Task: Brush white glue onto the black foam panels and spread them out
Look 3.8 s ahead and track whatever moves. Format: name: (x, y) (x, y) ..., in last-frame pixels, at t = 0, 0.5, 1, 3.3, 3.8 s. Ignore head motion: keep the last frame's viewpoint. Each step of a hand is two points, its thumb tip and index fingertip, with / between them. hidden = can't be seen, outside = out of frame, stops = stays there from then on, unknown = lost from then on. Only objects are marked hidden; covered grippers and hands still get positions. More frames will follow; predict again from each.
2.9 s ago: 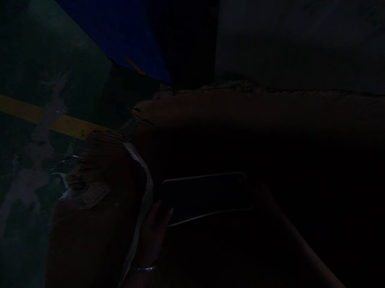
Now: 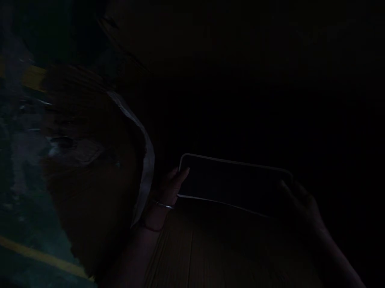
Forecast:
black foam panel with beige backing: (233, 185) (223, 186) (225, 187) (229, 194) (234, 225)
left hand: (191, 167)/(190, 167) (188, 177)/(182, 171) (189, 184)/(183, 172) (181, 165)/(187, 167) (221, 219)/(218, 214)

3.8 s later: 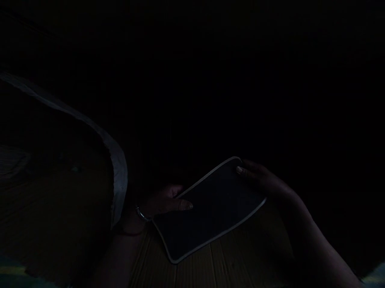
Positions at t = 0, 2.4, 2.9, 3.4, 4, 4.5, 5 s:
black foam panel with beige backing: (209, 208) hidden hidden hidden (151, 177) (137, 168) (134, 154)

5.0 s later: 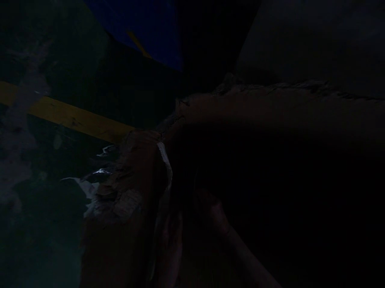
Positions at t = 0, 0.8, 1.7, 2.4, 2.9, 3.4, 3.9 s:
left hand: (181, 225)/(177, 216) (188, 210)/(183, 208) (188, 218)/(189, 210) (193, 212)/(188, 209) (203, 214)/(195, 222) stops
right hand: (196, 198)/(191, 196) (217, 180)/(217, 179) unknown

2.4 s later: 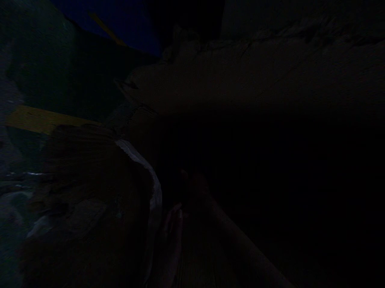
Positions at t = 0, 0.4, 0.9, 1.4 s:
left hand: (180, 213)/(179, 208) (191, 215)/(186, 222) stops
right hand: (183, 171)/(189, 172) (235, 173)/(240, 167) (227, 171)/(239, 167) (229, 165)/(239, 162)

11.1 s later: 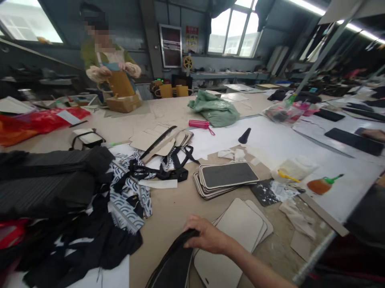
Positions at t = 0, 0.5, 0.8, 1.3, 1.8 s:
black foam panel with beige backing: (173, 264) (183, 241) (197, 217) (229, 176) (230, 175)
right hand: (182, 250)/(183, 240) (190, 248)/(189, 241) (213, 220)/(210, 217) (250, 174)/(254, 175) (243, 166)/(242, 171)

